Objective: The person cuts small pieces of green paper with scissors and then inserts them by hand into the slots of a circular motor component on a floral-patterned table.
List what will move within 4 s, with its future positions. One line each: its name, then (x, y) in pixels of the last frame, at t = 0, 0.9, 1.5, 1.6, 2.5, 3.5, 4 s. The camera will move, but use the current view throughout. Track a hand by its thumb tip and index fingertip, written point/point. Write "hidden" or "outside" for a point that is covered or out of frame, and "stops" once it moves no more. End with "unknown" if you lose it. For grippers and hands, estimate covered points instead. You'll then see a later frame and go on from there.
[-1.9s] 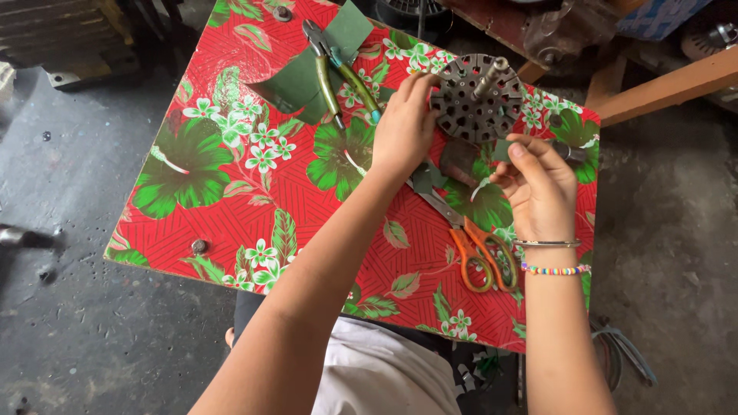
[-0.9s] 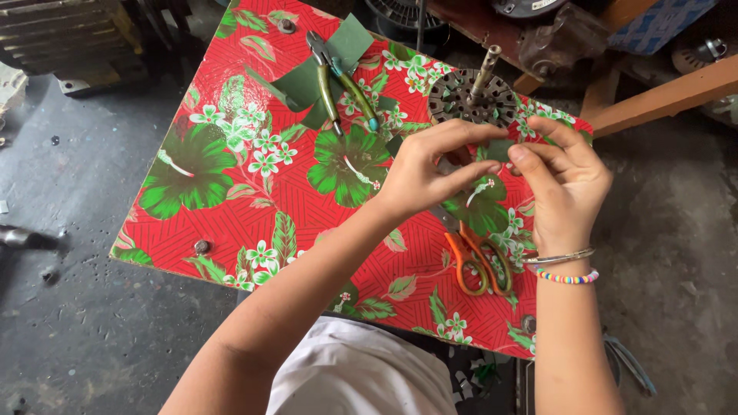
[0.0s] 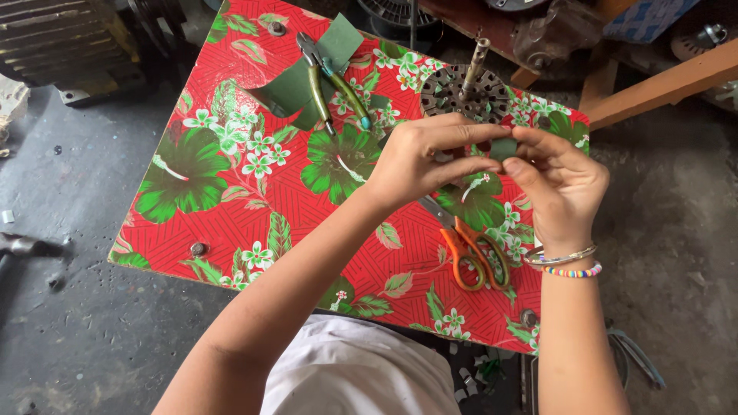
small folded green paper piece: (503, 149) (495, 162) (482, 161) (481, 161) (476, 165) (498, 126) (497, 96)
left hand: (491, 168)/(501, 129) (486, 173)/(493, 149) (473, 171)/(481, 151) (472, 172)/(478, 150) (468, 175)/(472, 151) (426, 179)/(424, 156) (404, 170)/(399, 159)
right hand: (510, 161)/(521, 131) (503, 171)/(510, 147) (492, 168)/(497, 153) (489, 167)/(494, 152) (481, 181)/(485, 153) (500, 136)/(504, 116) (504, 101)/(506, 84)

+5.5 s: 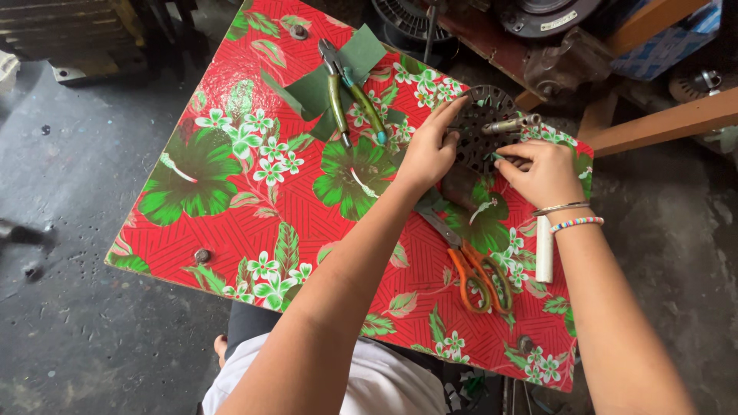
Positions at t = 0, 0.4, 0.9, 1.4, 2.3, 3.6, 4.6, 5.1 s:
small folded green paper piece: (498, 157) (499, 157) (496, 156) hidden hidden (498, 165) (495, 176) (494, 182)
right hand: (500, 163)/(502, 150) (499, 161)/(500, 150) (498, 158)/(500, 154) (501, 150)/(503, 151) (501, 153)/(504, 149) (502, 171)/(498, 154) (501, 161)/(498, 152) (503, 189)/(503, 168)

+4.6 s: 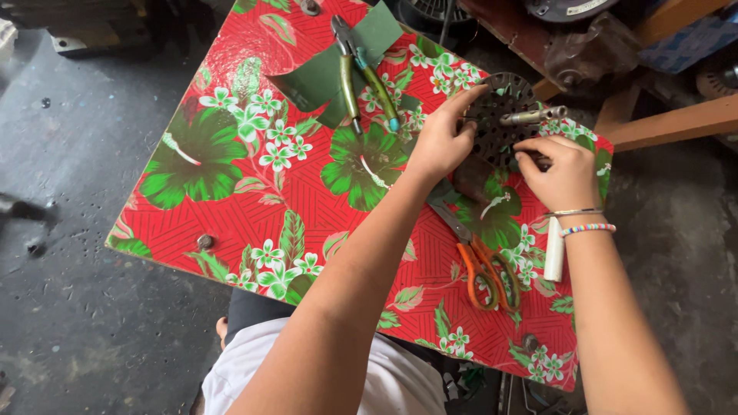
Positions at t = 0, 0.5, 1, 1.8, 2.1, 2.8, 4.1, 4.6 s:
small folded green paper piece: (513, 170) (511, 176) (511, 176) (511, 176) (513, 178) (533, 158) (522, 144) (529, 143)
left hand: (470, 126)/(485, 83) (471, 126)/(484, 83) (470, 124)/(481, 101) stops
right hand: (520, 155)/(518, 144) (521, 184)/(522, 162) (516, 187)/(523, 166) (512, 192)/(517, 169) (511, 191)/(514, 168) (535, 160)/(537, 150) (526, 148)/(533, 136) (530, 147)/(538, 133)

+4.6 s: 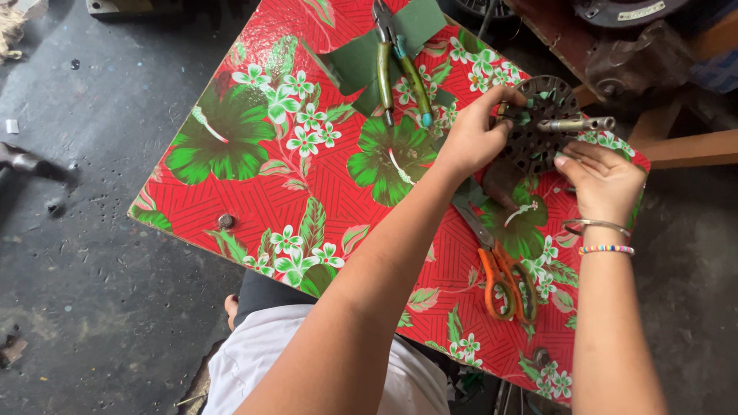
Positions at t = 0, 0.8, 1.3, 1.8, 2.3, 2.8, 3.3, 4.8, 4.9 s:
small folded green paper piece: (559, 154) (542, 155) (540, 155) (536, 157) (540, 155) (543, 155) (542, 154) hidden hidden
right hand: (560, 159)/(571, 145) (547, 159)/(551, 148) (546, 158)/(546, 150) (543, 153)/(550, 147) (549, 153)/(553, 146) (554, 161)/(553, 147) (552, 154)/(551, 146) (550, 179)/(553, 157) (551, 179)/(560, 154)

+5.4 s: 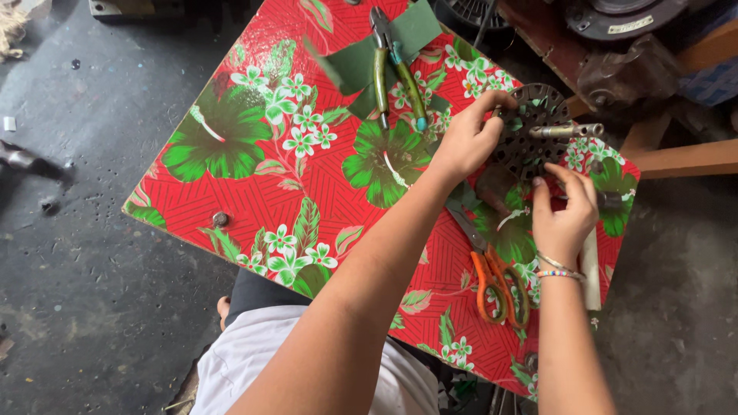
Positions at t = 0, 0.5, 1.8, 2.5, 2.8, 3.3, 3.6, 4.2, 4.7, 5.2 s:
orange-handled scissors: (484, 258) (484, 258) (484, 258) (484, 258) (486, 252) (491, 256) (492, 254) (479, 256) (527, 223) (520, 180)
short green paper strip: hidden hidden hidden hidden hidden hidden hidden (463, 201) (421, 162) (454, 136)
left hand: (497, 117)/(511, 98) (494, 119)/(494, 92) (490, 119)/(492, 99) (493, 115)/(490, 82) (491, 112)/(469, 66) (464, 227)/(493, 197) (451, 224)/(465, 213) (446, 216)/(472, 206) (424, 173)/(428, 172) (457, 149)/(449, 149)
right hand: (539, 180)/(548, 168) (533, 220)/(537, 219) (504, 155)/(542, 119) (523, 181)/(536, 165) (481, 265)/(497, 238) (480, 270)/(500, 245) (484, 269)/(501, 245) (497, 311)/(510, 283) (509, 278)/(537, 238) (498, 224)/(536, 191)

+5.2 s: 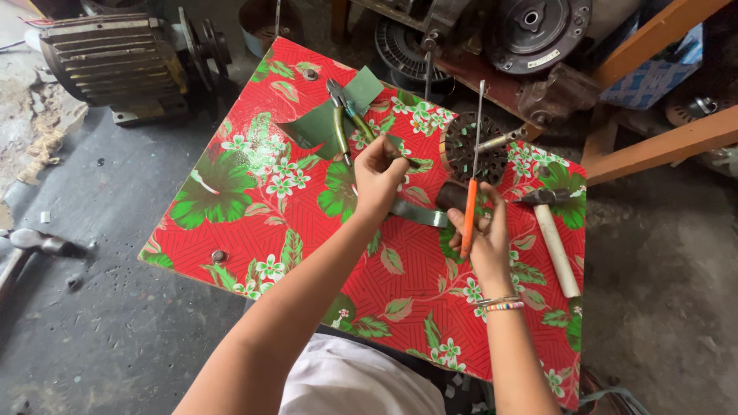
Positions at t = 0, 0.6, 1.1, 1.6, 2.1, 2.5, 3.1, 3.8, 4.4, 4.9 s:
orange-handled scissors: (473, 184) (466, 178) (456, 184) (451, 187) (449, 187) (449, 194) (448, 204) (462, 229) (463, 218) (463, 218)
short green paper strip: (398, 152) (450, 151) (435, 131) (443, 140) (442, 142) (441, 150) (431, 157) (405, 179) (399, 164) (403, 161)
small green paper square: hidden hidden hidden hidden hidden hidden (447, 155) hidden hidden (498, 158)
left hand: (403, 162)/(396, 162) (440, 142)/(434, 158) (430, 135)/(429, 147) (435, 141)/(438, 151) (437, 148)/(434, 162) (439, 155)/(432, 169) (433, 161)/(428, 173) (405, 189)/(402, 178) (401, 175)/(398, 159) (406, 173)/(401, 157)
right hand: (452, 217)/(481, 186) (450, 210)/(468, 185) (442, 216)/(462, 187) (431, 223)/(450, 192) (425, 223)/(446, 192) (434, 229)/(448, 198) (433, 239)/(438, 220) (471, 255)/(482, 226) (459, 174)/(465, 159) (501, 158)/(501, 152)

